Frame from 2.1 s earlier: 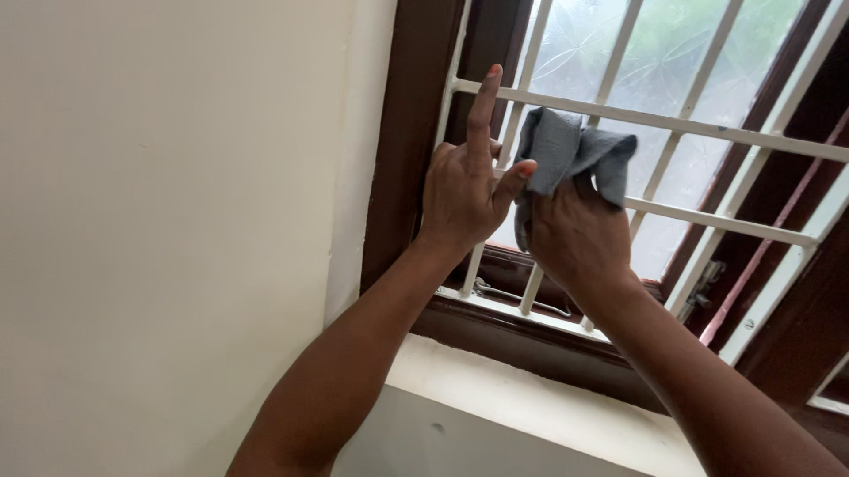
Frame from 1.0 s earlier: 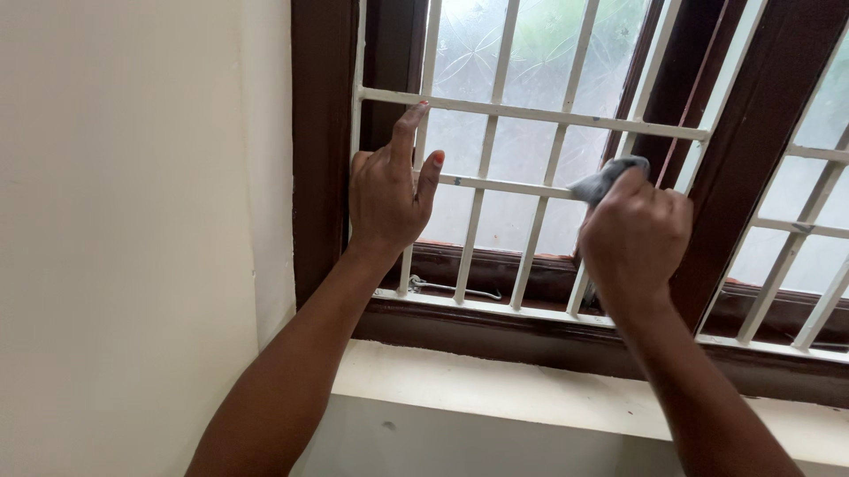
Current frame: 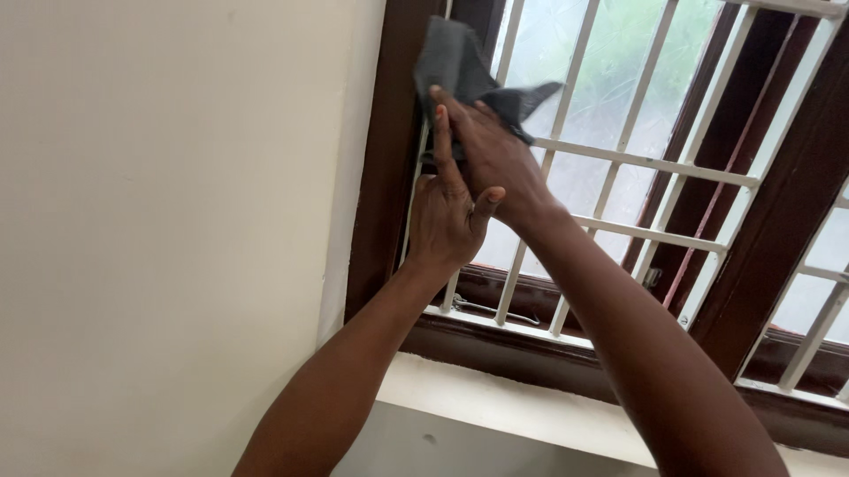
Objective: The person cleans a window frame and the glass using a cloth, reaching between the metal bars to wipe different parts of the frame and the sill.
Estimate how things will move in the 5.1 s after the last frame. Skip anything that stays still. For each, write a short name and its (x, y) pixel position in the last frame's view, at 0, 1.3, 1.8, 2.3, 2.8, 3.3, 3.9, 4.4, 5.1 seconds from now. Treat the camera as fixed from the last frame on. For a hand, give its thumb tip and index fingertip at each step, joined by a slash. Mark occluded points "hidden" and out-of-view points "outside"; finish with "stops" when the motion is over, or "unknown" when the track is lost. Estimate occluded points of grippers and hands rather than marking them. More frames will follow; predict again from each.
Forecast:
grey cleaning cloth: (471, 82) (695, 91) (693, 39) (701, 82) (662, 104) (601, 71) (638, 82) (529, 75) (485, 44)
left hand: (493, 192)/(427, 113) (511, 193)/(479, 126) (506, 194)/(474, 132) (496, 195)/(478, 129) (492, 199)/(476, 132) (487, 204)/(472, 135) (495, 191)/(453, 122) (491, 196)/(454, 121) (489, 198)/(435, 124)
right hand: (448, 149)/(449, 81) (677, 119)/(668, 84) (694, 60)/(665, 60) (675, 131)/(655, 135) (590, 117)/(669, 69) (633, 29)/(649, 13) (575, 94)/(631, 54) (553, 29)/(587, 0) (446, 72)/(449, 16)

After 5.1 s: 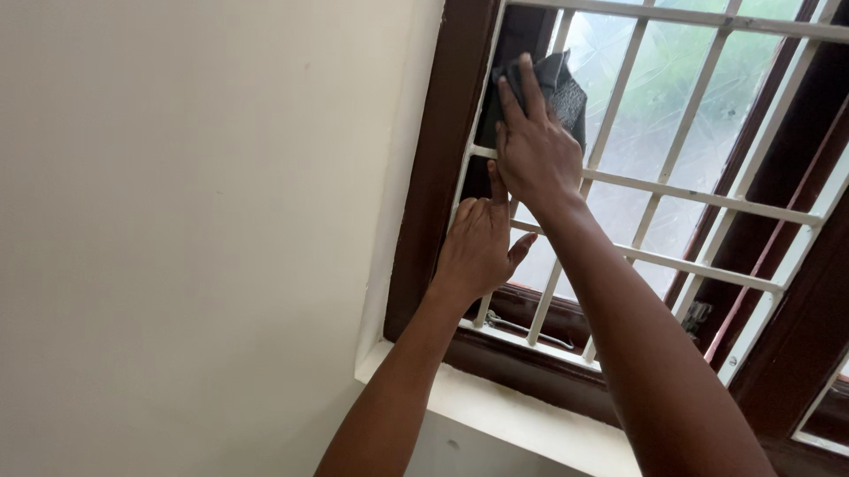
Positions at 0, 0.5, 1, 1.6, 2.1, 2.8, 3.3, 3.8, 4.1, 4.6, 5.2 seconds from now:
grey cleaning cloth: (547, 95) (498, 141) (594, 206) (740, 261) (499, 150) (768, 263) (716, 363) (664, 329) (661, 362) (592, 355) (586, 364)
left hand: (538, 233)/(492, 166) (526, 236)/(515, 214) (525, 236)/(518, 176) (519, 233)/(510, 174) (520, 242)/(507, 199) (520, 235)/(514, 174) (521, 231)/(517, 173) (531, 226)/(524, 161) (533, 229)/(525, 162) stops
right hand: (508, 118)/(515, 70) (510, 144)/(505, 115) (589, 176)/(595, 170) (774, 228)/(790, 220) (500, 148)/(499, 143) (763, 232)/(797, 216) (723, 372)/(739, 328) (694, 303)/(691, 287) (682, 340)/(672, 317) (609, 341)/(611, 312) (602, 355)/(607, 359)

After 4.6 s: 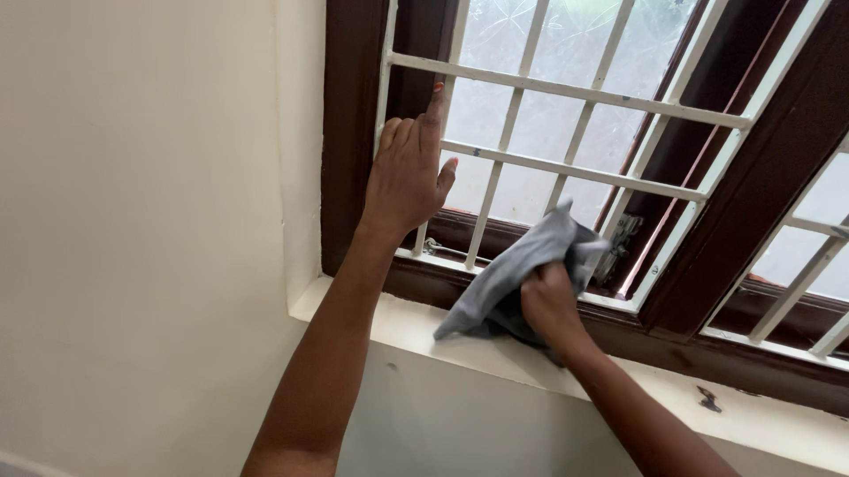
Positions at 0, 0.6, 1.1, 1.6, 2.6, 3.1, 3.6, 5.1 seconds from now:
grey cleaning cloth: (520, 278) (518, 285) (523, 308) (440, 306) (401, 347) (288, 289) (390, 237) (342, 191)
left hand: (453, 162)/(433, 89) (457, 167)/(437, 94) (459, 211)/(447, 143) (420, 287)/(413, 260) (351, 295)/(361, 284) (371, 223)/(377, 206) (428, 191)/(408, 184) (371, 231)/(367, 199)
right hand: (534, 264)/(537, 236) (531, 276)/(536, 278) (535, 307)/(539, 299) (459, 300)/(442, 281) (458, 413)/(448, 389) (510, 364)/(509, 338) (587, 186)/(601, 209) (583, 206)/(598, 207)

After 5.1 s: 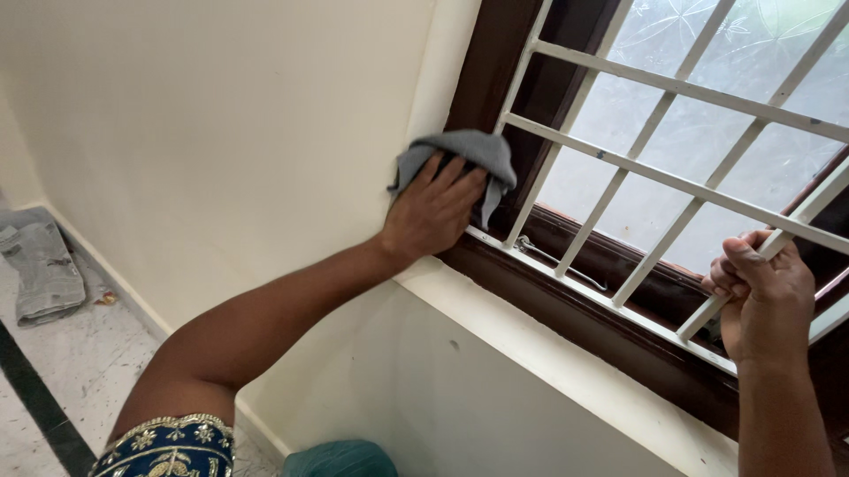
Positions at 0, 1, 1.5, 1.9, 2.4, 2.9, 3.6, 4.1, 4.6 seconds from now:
grey cleaning cloth: (458, 162) (538, 176) (520, 212) (486, 232) (550, 264) (573, 262) (600, 260) (627, 252) (596, 260)
left hand: (473, 207)/(479, 175) (540, 182)/(546, 179) (523, 225)/(516, 232) (489, 257)/(497, 233) (568, 293)/(568, 280) unknown
right hand: (723, 242)/(744, 249) (727, 248)/(750, 252) (727, 249)/(747, 263) (722, 248)/(748, 250) (739, 265)/(754, 270) (756, 272)/(756, 273) (746, 258)/(771, 261) (746, 262)/(772, 263) (739, 258)/(768, 256)

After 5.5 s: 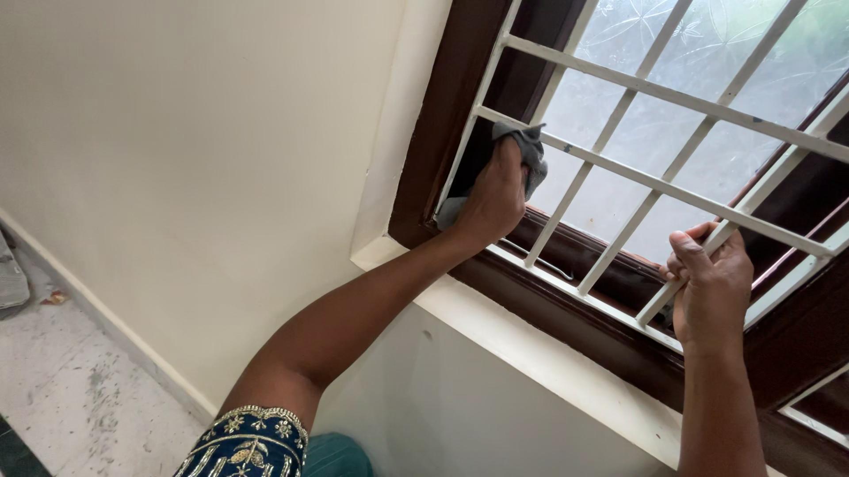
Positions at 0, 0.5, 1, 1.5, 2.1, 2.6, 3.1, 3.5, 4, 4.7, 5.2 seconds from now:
grey cleaning cloth: (520, 159) (476, 215) (483, 157) (470, 208) (512, 150) (502, 221) (494, 215) (486, 258) (575, 210) (550, 260) (488, 267)
left hand: (521, 173)/(522, 151) (461, 247)/(476, 231) (452, 170)/(465, 157) (455, 246)/(447, 230) (533, 172)/(525, 163) (505, 184)/(513, 190) (484, 237)/(484, 221) (520, 312)/(520, 290) (585, 206)/(582, 193) (547, 265)/(548, 256) (489, 291)/(497, 260)

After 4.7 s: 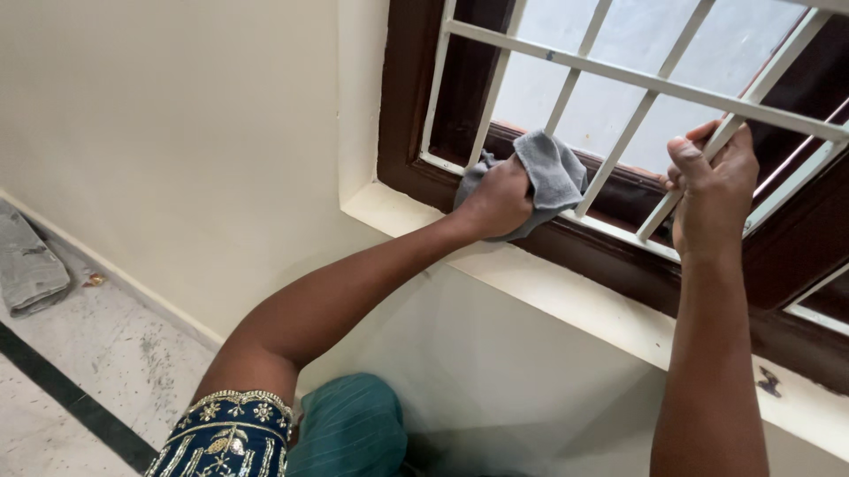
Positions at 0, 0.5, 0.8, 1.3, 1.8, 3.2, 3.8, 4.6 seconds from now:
grey cleaning cloth: (541, 179) (476, 195) (443, 178) (496, 103) (452, 106) (487, 208) (558, 228) (551, 234)
left hand: (539, 184)/(539, 175) (479, 219)/(485, 186) (475, 210)/(450, 166) (503, 137)/(499, 138) (444, 113)/(419, 66) (491, 189)/(491, 167) (570, 115)/(558, 87) (507, 78)/(509, 103)
right hand: (672, 144)/(698, 139) (672, 143)/(697, 137) (673, 143)/(699, 136) (680, 140)/(704, 135) (674, 141)/(696, 135) (677, 148)/(708, 135) (590, 195)/(610, 179) (596, 166)/(591, 173)

